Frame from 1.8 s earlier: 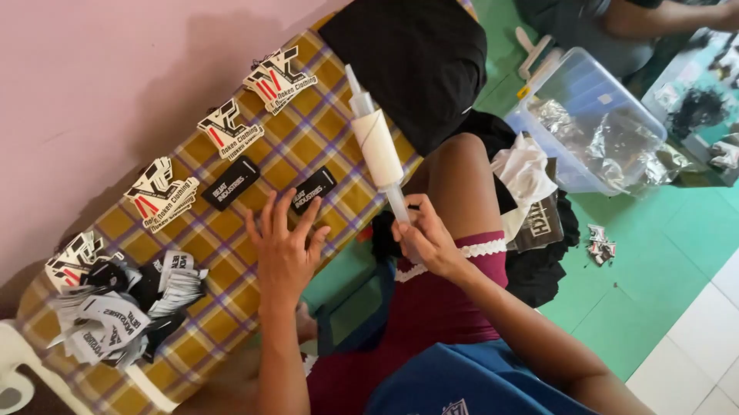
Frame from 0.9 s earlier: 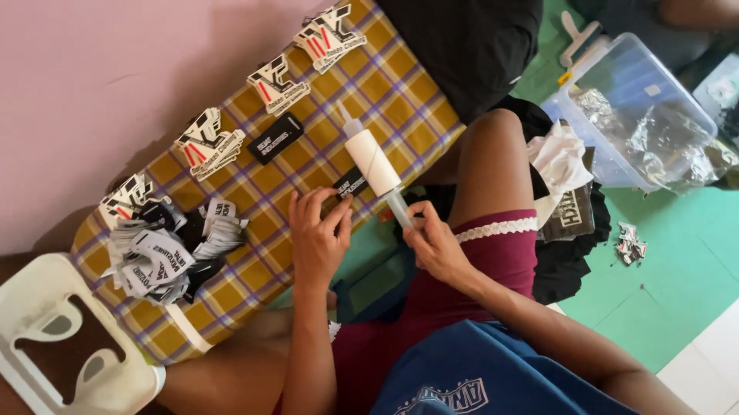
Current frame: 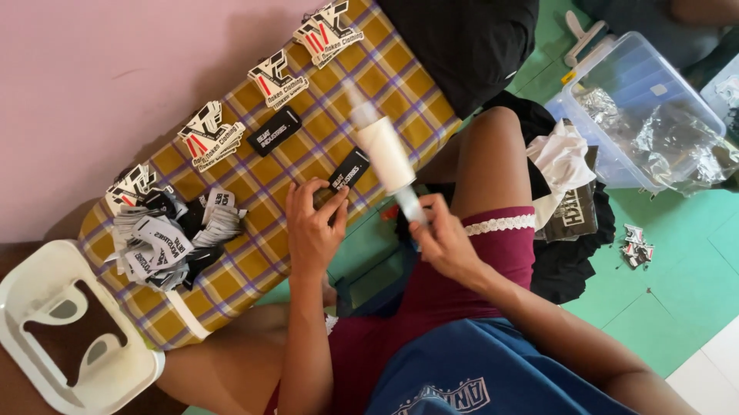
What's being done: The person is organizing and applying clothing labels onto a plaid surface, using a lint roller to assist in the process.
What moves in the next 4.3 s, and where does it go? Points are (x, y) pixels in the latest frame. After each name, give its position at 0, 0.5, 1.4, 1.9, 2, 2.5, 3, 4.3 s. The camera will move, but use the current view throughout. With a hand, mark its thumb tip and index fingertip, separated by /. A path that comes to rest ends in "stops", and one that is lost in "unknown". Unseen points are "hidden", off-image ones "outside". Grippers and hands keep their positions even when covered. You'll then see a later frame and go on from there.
white lint roller: (387, 157) (397, 151) (378, 169) (382, 169) (383, 167) (386, 165) (376, 163) (372, 160)
left hand: (344, 200)/(347, 190) (344, 203)/(342, 191) (48, 362)/(31, 354) outside outside outside unknown

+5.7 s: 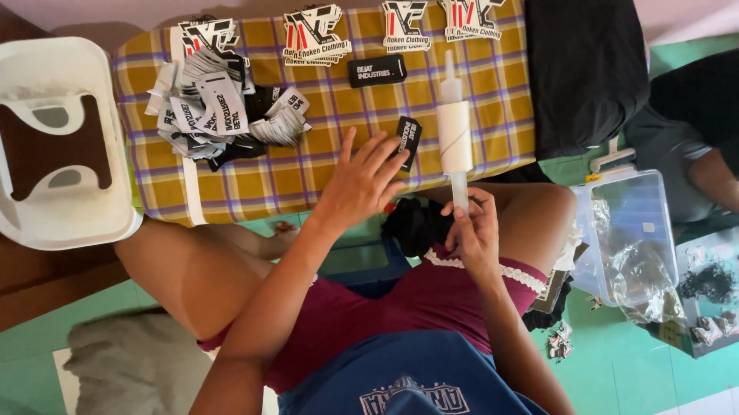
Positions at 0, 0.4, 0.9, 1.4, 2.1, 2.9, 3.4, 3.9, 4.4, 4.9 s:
white lint roller: (455, 139) (418, 144) (471, 131) (435, 141) (465, 144) (423, 167) (484, 141) (469, 147) (462, 146) (436, 140)
black clothing label with white back: (406, 143) (394, 159) (413, 153) (406, 154) (410, 153) (395, 161) (411, 161) (382, 148) (397, 145) (399, 153)
left hand: (404, 180)/(408, 156) (389, 177)/(398, 173) (387, 173)/(401, 174) (384, 173)/(398, 175) (383, 175)/(399, 173) (383, 175)/(400, 173) (395, 184)/(402, 176) (371, 149)/(366, 121) (391, 159)/(400, 145) (394, 172)/(391, 162)
right hand: (462, 209)/(466, 192) (437, 211)/(440, 194) (464, 204)/(470, 190) (449, 211)/(455, 197) (471, 219)/(477, 204) (449, 232)/(454, 215) (487, 214)/(492, 200) (477, 218)/(479, 203) (471, 218)/(472, 203) (452, 213)/(452, 196)

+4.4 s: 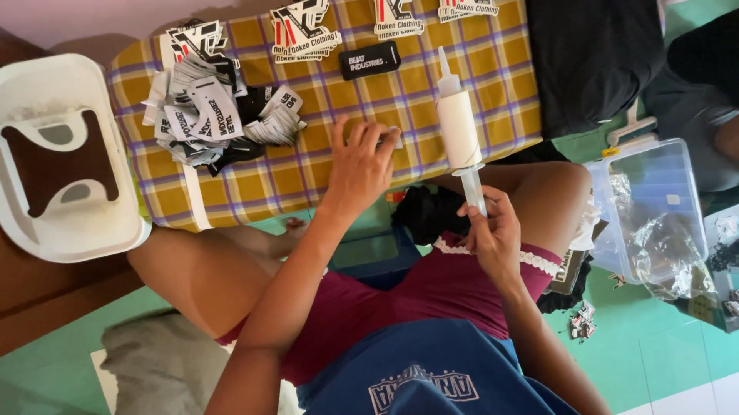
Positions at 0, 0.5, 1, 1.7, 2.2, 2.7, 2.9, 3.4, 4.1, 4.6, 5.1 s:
white lint roller: (460, 134) (431, 130) (421, 130) (436, 144) (445, 136) (476, 137) (455, 145) (432, 139) (435, 144) (474, 129) (435, 138)
black clothing label with white back: (394, 137) (395, 146) (392, 151) stops
left hand: (388, 153)/(396, 138) (391, 166)/(387, 156) (374, 164)/(366, 159) (379, 166)/(375, 165) (381, 166)/(376, 164) (396, 140)/(395, 140) (397, 153)/(394, 145) (392, 165)/(382, 157) (383, 169)/(381, 158) (381, 170)/(370, 161) (380, 171)/(358, 167)
right hand: (474, 208)/(474, 192) (452, 204)/(453, 186) (448, 205)/(452, 188) (477, 214)/(476, 192) (483, 209)/(483, 189) (493, 216)/(497, 196) (480, 223)/(482, 202) (466, 212)/(466, 187) (461, 225)/(468, 201) (481, 213)/(496, 196) (463, 215)/(470, 197)

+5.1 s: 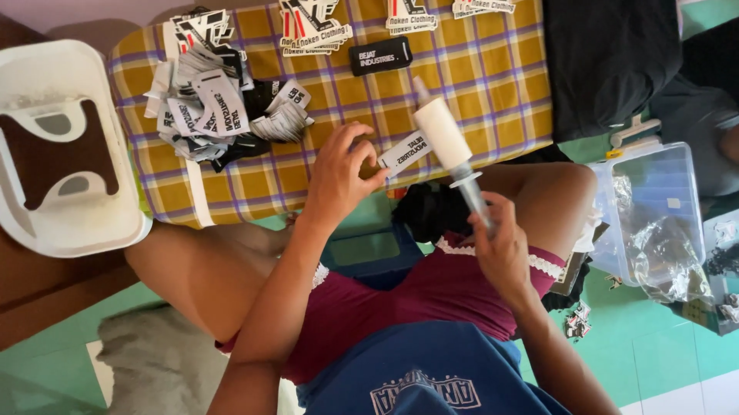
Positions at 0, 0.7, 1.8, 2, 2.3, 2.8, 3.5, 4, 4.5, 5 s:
white lint roller: (446, 138) (465, 128) (452, 131) (494, 119) (490, 137) (488, 102) outside (432, 7) outside outside
black clothing label with white back: (404, 153) (407, 152) (404, 154) (408, 155) (408, 167) (400, 149) (400, 67) (391, 92) (388, 83) (383, 53)
left hand: (388, 170)/(366, 166) (389, 167)/(375, 165) (385, 168)/(374, 165) (397, 180)/(389, 165) (398, 182)/(399, 179) (377, 146)/(377, 138) (376, 67)/(379, 65) (414, 99)/(413, 86) (368, 60)/(358, 50) (361, 41)/(359, 41)
right hand: (472, 218)/(479, 199) (477, 215)/(488, 194) (477, 219)/(483, 203) (496, 208)/(505, 193) (485, 204)/(494, 190) (443, 178)/(458, 175) (430, 75)/(443, 78) (417, 94)/(425, 97) (405, 96)/(430, 92) (403, 53)/(430, 51)

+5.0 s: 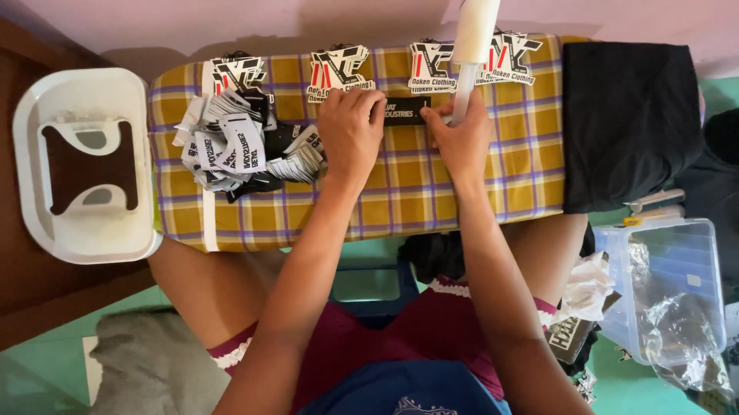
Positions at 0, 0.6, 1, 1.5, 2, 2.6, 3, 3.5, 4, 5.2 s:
white lint roller: (476, 30) (527, 48) (522, 88) (531, 100) (534, 100) (484, 96) (419, 108) (429, 104) (427, 178) (439, 182)
stack of black clothing labels: (404, 113) (404, 113) (399, 115) (408, 111) (415, 114) (412, 174) (400, 188) (392, 185) (393, 186) (400, 181)
left hand: (385, 97)/(384, 97) (352, 123)/(352, 125) (387, 145)/(400, 143) (388, 114)/(398, 102) (417, 121)/(415, 114) (411, 186)/(400, 163) (385, 193)/(378, 174) (381, 204)/(381, 192) (390, 213)/(388, 188) (385, 208)/(387, 203)
right hand: (424, 111)/(450, 113) (463, 126)/(479, 136) (478, 153)/(481, 168) (485, 166)/(486, 175) (482, 170)/(487, 175) (430, 190)/(453, 184) (408, 191)/(431, 182) (410, 186)/(432, 178) (428, 243)/(413, 240) (451, 258)/(452, 249)

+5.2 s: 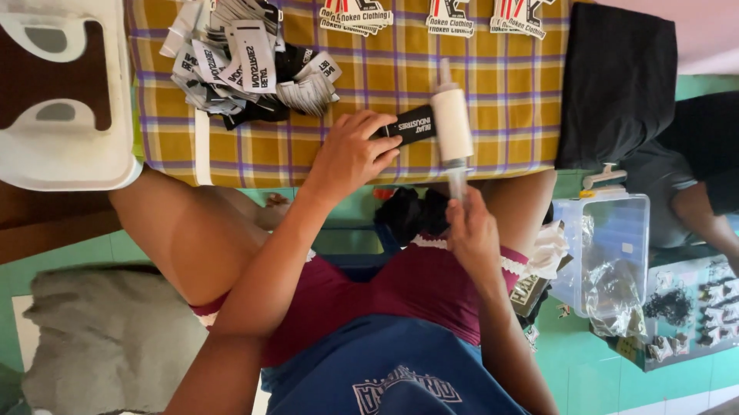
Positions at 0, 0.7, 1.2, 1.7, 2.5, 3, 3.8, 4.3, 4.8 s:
white lint roller: (451, 128) (463, 128) (442, 128) (427, 128) (457, 119) (464, 110) (420, 119) (453, 111) (525, 103)
stack of black clothing labels: (410, 126) (415, 126) (407, 131) (397, 135) (412, 126) (415, 125) (403, 137) (411, 124) (412, 130)
left hand: (396, 150)/(398, 145) (400, 151)/(399, 143) (400, 160)/(400, 148) (401, 157)/(400, 147) (401, 157)/(399, 147) (398, 146)/(405, 133) (397, 144)/(395, 134) (397, 145)/(396, 133) (407, 117)/(419, 112)
right hand: (457, 204)/(456, 196) (461, 213)/(461, 201) (448, 214)/(449, 196) (439, 220)/(443, 198) (462, 209)/(473, 189) (467, 203)/(481, 181) (439, 204)/(430, 179) (467, 193)/(468, 173) (496, 185)/(513, 164)

